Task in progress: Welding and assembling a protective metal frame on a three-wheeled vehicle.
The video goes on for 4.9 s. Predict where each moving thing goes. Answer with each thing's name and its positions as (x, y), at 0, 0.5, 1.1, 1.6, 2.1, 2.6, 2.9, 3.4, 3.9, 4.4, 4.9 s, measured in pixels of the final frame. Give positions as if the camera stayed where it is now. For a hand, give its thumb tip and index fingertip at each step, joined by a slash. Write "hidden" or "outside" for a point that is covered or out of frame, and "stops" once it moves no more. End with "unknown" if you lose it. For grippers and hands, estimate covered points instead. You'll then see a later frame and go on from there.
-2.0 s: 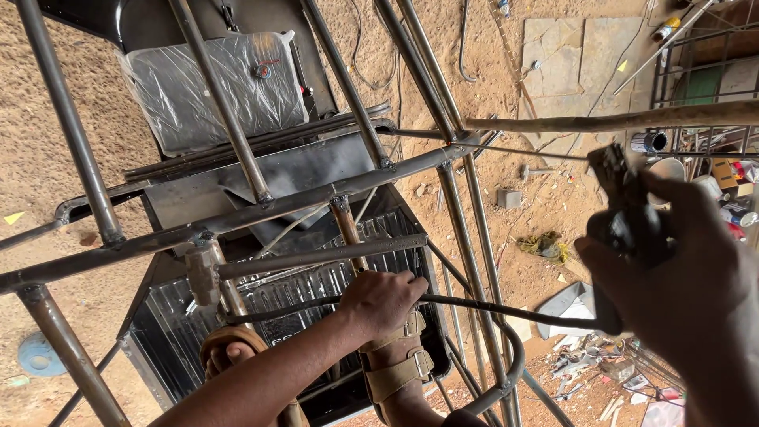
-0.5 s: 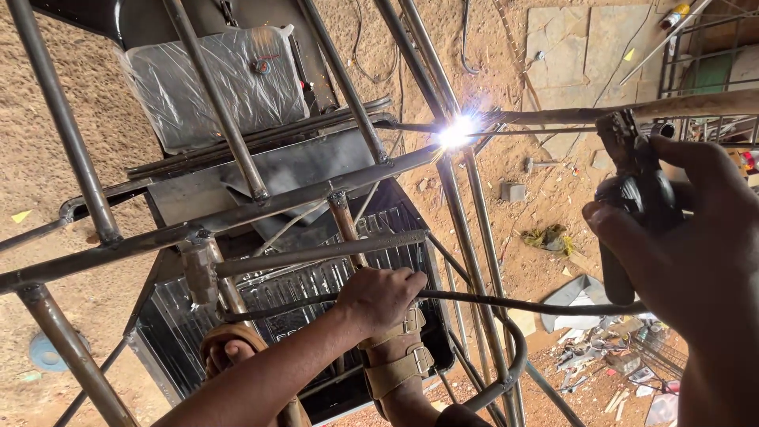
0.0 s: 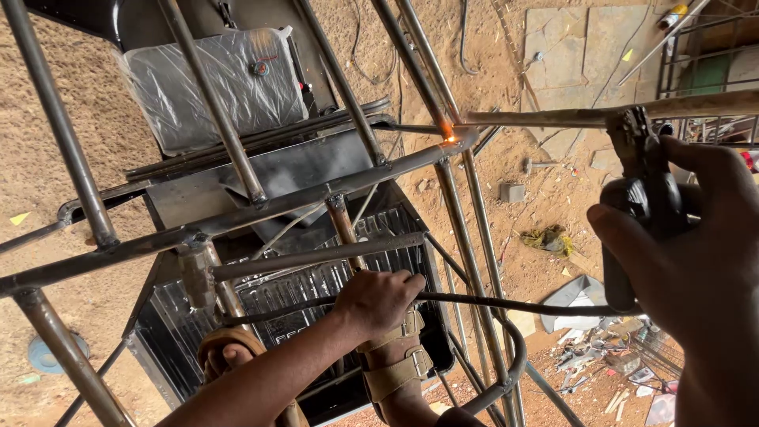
black electrode holder with welding rod: (644, 193) (641, 197) (638, 196) (639, 195) (631, 195) (634, 196) (629, 195) (633, 192) (629, 191) (632, 191) (634, 187)
right hand: (598, 214)/(659, 149) (601, 214)/(653, 150) (595, 214)/(650, 151) (599, 211)/(658, 147) (592, 213)/(644, 152) (592, 214)/(649, 152) (588, 212)/(640, 153) (592, 211)/(647, 149) (590, 211)/(640, 149) (593, 208)/(643, 150) (586, 204)/(649, 152)

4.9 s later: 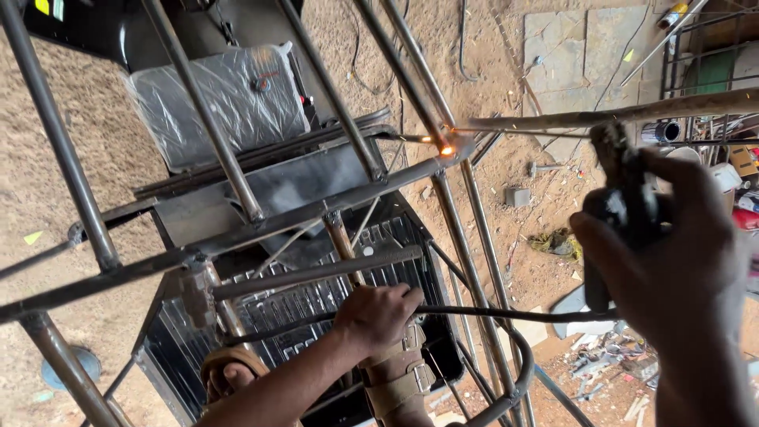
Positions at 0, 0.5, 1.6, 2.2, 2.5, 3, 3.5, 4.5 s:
black electrode holder with welding rod: (624, 202) (610, 209) (605, 208) (610, 206) (603, 207) (606, 205) (601, 203) (609, 195)
right hand: (577, 220)/(637, 167) (570, 230)/(619, 176) (565, 228)/(617, 174) (568, 224)/(623, 170) (563, 228)/(616, 174) (566, 225)/(621, 169) (562, 224)/(609, 169) (568, 216)/(616, 161)

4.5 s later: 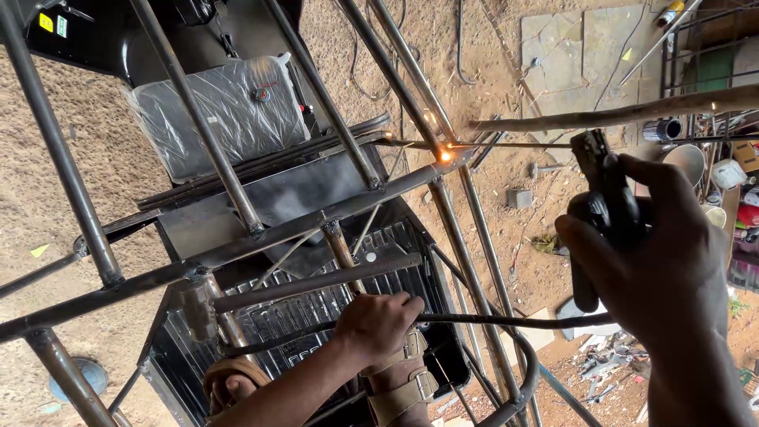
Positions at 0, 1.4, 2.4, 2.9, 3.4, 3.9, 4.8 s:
black electrode holder with welding rod: (607, 204) (596, 202) (598, 198) (591, 201) (593, 202) (598, 198) (590, 197)
right hand: (566, 225)/(613, 169) (558, 225)/(606, 170) (557, 220)/(608, 164) (551, 224)/(605, 166) (555, 223)/(602, 169) (558, 217)/(608, 165) (552, 218)/(601, 161)

